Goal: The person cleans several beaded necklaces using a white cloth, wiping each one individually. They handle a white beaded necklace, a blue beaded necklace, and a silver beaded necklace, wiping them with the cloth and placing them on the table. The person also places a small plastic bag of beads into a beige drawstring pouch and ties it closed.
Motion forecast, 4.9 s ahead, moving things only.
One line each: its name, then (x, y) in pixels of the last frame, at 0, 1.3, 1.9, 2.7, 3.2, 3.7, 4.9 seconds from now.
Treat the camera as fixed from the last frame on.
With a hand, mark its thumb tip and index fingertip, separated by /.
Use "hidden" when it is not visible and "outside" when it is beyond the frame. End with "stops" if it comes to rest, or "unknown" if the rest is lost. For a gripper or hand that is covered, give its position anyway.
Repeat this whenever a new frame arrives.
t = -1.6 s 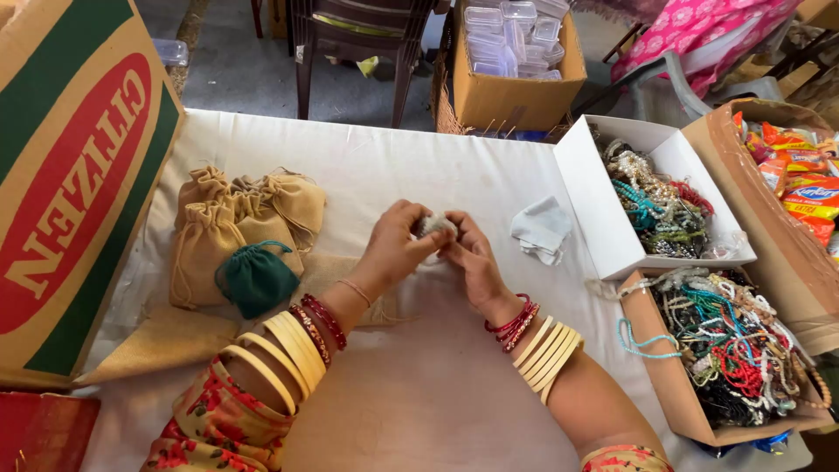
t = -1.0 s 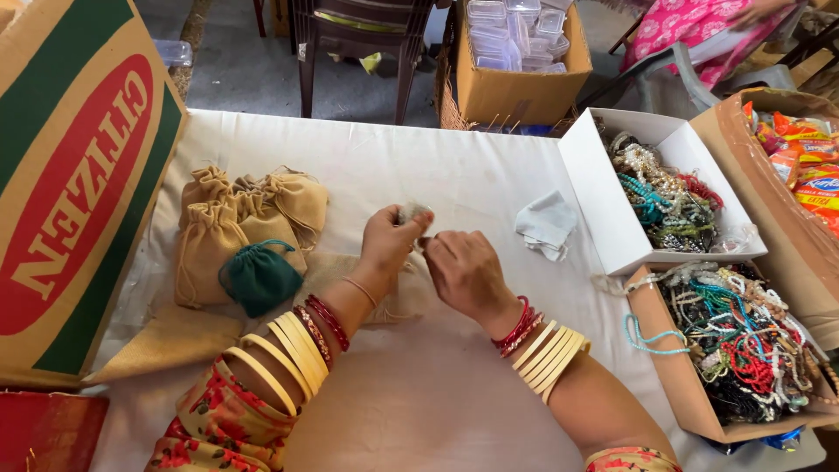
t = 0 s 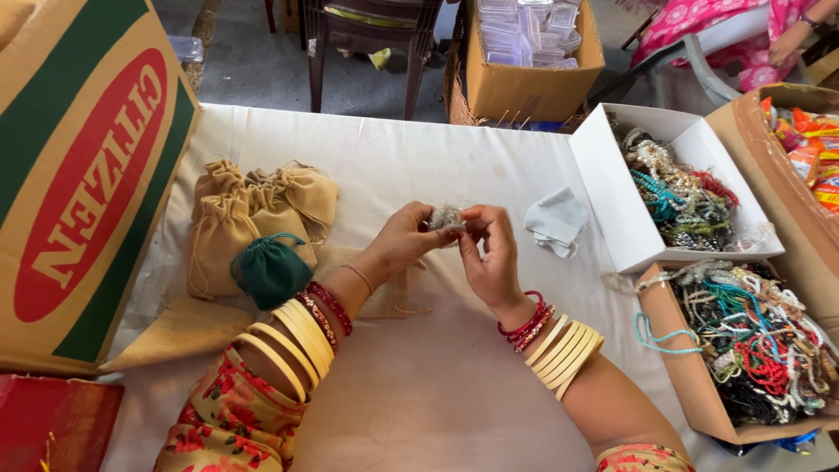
silver-white beaded necklace bundle: (446, 218) (447, 229) (485, 229) (484, 225) stops
beige drawstring pouch: (362, 281) (362, 281) (362, 281) (373, 284) (437, 244) (439, 238) (446, 245)
left hand: (452, 230)/(445, 223) (449, 241)/(436, 217) (430, 219)/(424, 210) (372, 288)/(371, 243) (430, 235)/(427, 211) (441, 230)/(429, 225) (462, 279)/(463, 213)
right hand: (462, 232)/(467, 214) (453, 235)/(442, 216) (489, 223)/(486, 206) (451, 238)/(454, 200) (456, 246)/(442, 222) (460, 230)/(463, 206) (461, 261)/(447, 255)

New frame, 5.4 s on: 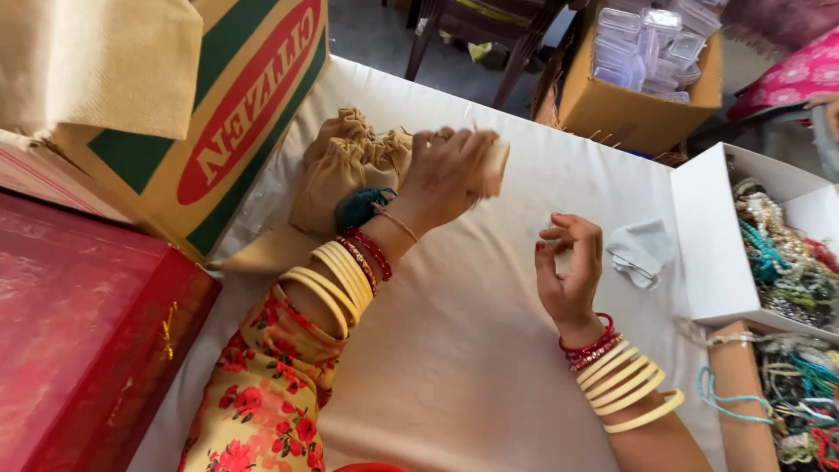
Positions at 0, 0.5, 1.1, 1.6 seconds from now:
beige drawstring pouch: (486, 170) (477, 231) (472, 212) (472, 212)
left hand: (478, 188)/(492, 139) (488, 237)/(512, 173) (530, 130)/(519, 111) (515, 113)/(511, 111)
right hand: (542, 241)/(556, 221) (536, 239)/(551, 217) (542, 230)/(543, 220) (553, 222)/(549, 200)

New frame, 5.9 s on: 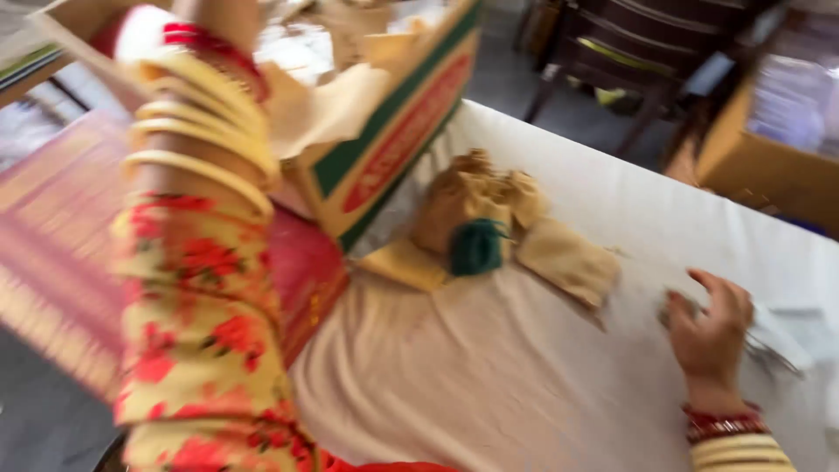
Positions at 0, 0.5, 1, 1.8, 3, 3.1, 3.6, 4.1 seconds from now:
silver-white beaded necklace bundle: (673, 312) (673, 312) (673, 312) (673, 312) (673, 312) (673, 312) (673, 312) (620, 292)
small clear zip bag: hidden hidden (674, 141) (627, 264) (618, 280) (617, 281) (608, 265) (599, 258)
right hand: (674, 296)/(688, 280) (671, 300)/(687, 283) (671, 292)/(683, 277) (615, 278)/(623, 263) (621, 276)/(620, 270) (627, 275)/(624, 266) (627, 270)/(636, 246) (611, 292)/(618, 273)

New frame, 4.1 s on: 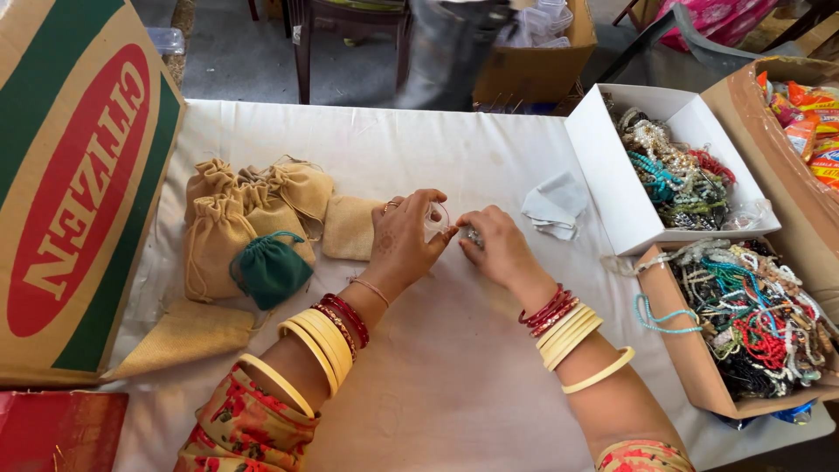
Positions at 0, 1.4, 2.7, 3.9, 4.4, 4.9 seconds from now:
silver-white beaded necklace bundle: (472, 236) (465, 248) (476, 271) (473, 250) (463, 242) (466, 243)
small clear zip bag: (437, 219) (456, 251) (472, 274) (471, 252) (464, 240) (465, 241)
left hand: (454, 230)/(444, 200) (490, 287)/(494, 241) (479, 300)/(474, 208) (479, 265)/(492, 259) (474, 277)/(487, 239) (481, 269)/(486, 241)
right hand: (463, 242)/(461, 222) (478, 259)/(474, 237) (485, 288)/(460, 257) (478, 261)/(464, 244) (486, 261)/(476, 216) (489, 230)/(480, 226)

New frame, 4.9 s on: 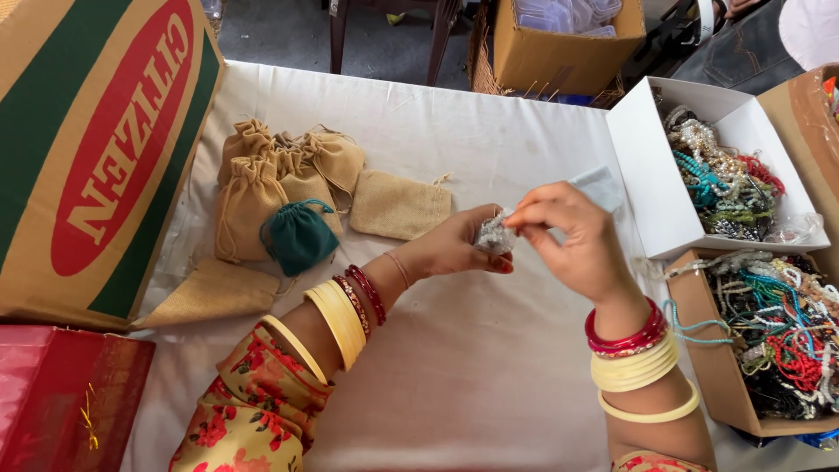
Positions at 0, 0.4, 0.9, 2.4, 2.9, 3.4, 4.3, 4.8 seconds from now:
silver-white beaded necklace bundle: (494, 235) (489, 232) (490, 230) (497, 214) (505, 223) (494, 220) (489, 219) (499, 226)
small clear zip bag: (496, 232) (491, 232) (493, 230) (506, 209) (513, 214) (499, 216) (497, 213) (508, 222)
left hand: (508, 262)/(515, 234) (509, 257)/(512, 236) (505, 253)/(523, 216) (503, 235)/(514, 201) (504, 251)/(507, 225) (498, 226)/(498, 212) (503, 230)/(501, 219) (508, 245)/(501, 221)
right hand: (522, 222)/(514, 218) (505, 248)/(499, 227) (527, 240)/(506, 228) (514, 222)/(525, 217) (525, 208)/(521, 200) (515, 218)/(521, 202) (516, 214)/(517, 191) (519, 212)/(523, 201)

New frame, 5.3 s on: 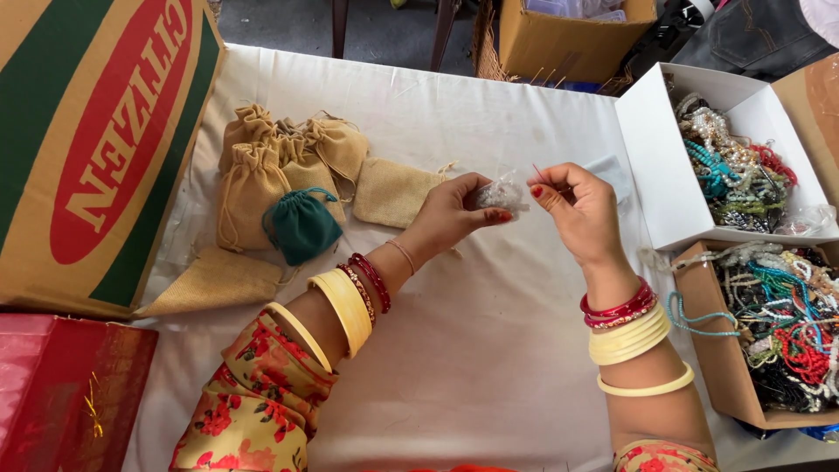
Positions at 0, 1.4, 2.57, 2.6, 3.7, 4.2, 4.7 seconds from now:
silver-white beaded necklace bundle: (498, 197) (495, 182) (526, 176) (545, 174) stops
beige drawstring pouch: (397, 194) (397, 194) (397, 194) (397, 194) (478, 177) (472, 178) (494, 178)
small clear zip bag: (507, 193) (501, 169) (535, 164) (550, 167) stops
left hand: (507, 216)/(504, 199) (493, 193)/(486, 187) (457, 214)/(436, 177) (453, 214)/(435, 176) (475, 204)/(465, 196) (485, 193)/(470, 198) (485, 213)/(474, 205)
right hand: (529, 188)/(533, 175) (501, 209)/(502, 182) (519, 191)/(535, 151) (522, 188)/(536, 150) (484, 197)/(474, 195) (483, 209)/(475, 192) (503, 194)/(501, 176)

